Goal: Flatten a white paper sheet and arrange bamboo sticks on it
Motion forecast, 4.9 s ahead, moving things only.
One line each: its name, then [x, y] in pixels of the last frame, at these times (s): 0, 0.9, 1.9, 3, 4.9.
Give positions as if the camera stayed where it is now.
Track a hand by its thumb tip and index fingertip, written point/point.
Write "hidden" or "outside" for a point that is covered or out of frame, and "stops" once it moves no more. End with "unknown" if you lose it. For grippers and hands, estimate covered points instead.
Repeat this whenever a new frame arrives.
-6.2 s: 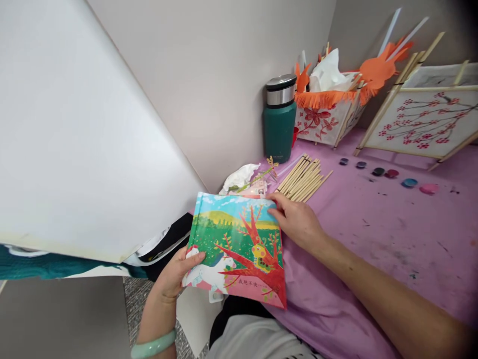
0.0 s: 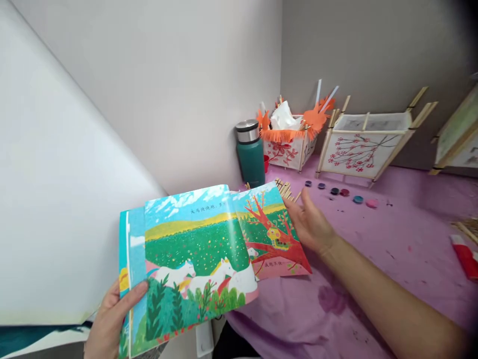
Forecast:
colorful children's picture book: [209, 259] [203, 290] [264, 260] [302, 240] [321, 242]
left hand: [153, 283]/[146, 266] [167, 288]/[166, 273] [238, 247]/[237, 244] [280, 225]/[279, 228] [281, 231]/[274, 231]
right hand: [300, 188]/[265, 196] [226, 326]/[210, 318] [295, 228]/[292, 229] [324, 267]/[328, 231] [327, 290]/[344, 239]

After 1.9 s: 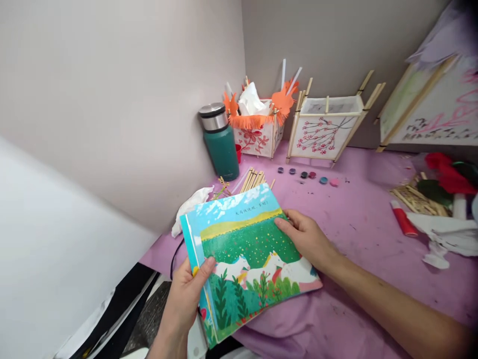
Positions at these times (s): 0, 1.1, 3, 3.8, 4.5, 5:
colorful children's picture book: [246, 261] [281, 231] [299, 228] [299, 232] [306, 227] [310, 229]
left hand: [217, 256]/[216, 249] [259, 219]/[258, 221] [261, 224]/[254, 224] [242, 223]/[239, 220] unknown
right hand: [274, 219]/[271, 220] [305, 254]/[306, 218] [308, 275]/[319, 223] [305, 273]/[314, 223] [315, 299]/[319, 227] [372, 258]/[355, 249]

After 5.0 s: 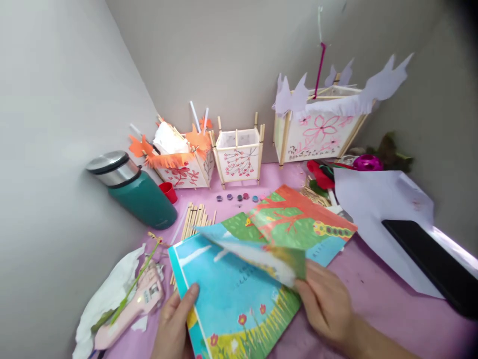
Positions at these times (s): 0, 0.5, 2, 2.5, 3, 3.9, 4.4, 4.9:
colorful children's picture book: [250, 269] [258, 263] [255, 263] [259, 242] [241, 285] [305, 302] [313, 314] [306, 309]
right hand: [299, 284]/[287, 278] [315, 246]/[318, 254] [283, 266]/[280, 246] [326, 330]/[297, 300] [241, 304]/[230, 268] [328, 268]/[329, 244] [328, 275]/[325, 247] [303, 260]/[291, 243]

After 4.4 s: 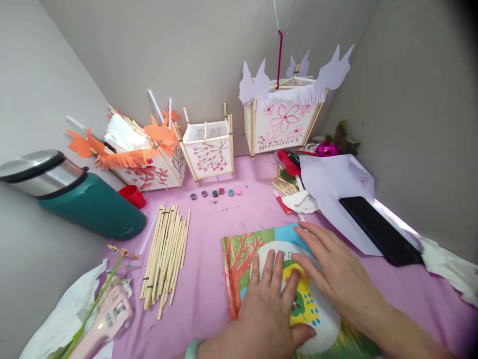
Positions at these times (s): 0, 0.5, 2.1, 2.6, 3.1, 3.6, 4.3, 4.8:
colorful children's picture book: [288, 294] [280, 292] [394, 303] [324, 300] [279, 298] [287, 307] [281, 294] [279, 296]
left hand: [318, 338]/[298, 273] [269, 269]/[280, 256] [296, 236]/[326, 243] unknown
right hand: [297, 256]/[294, 231] [276, 246]/[266, 231] unknown

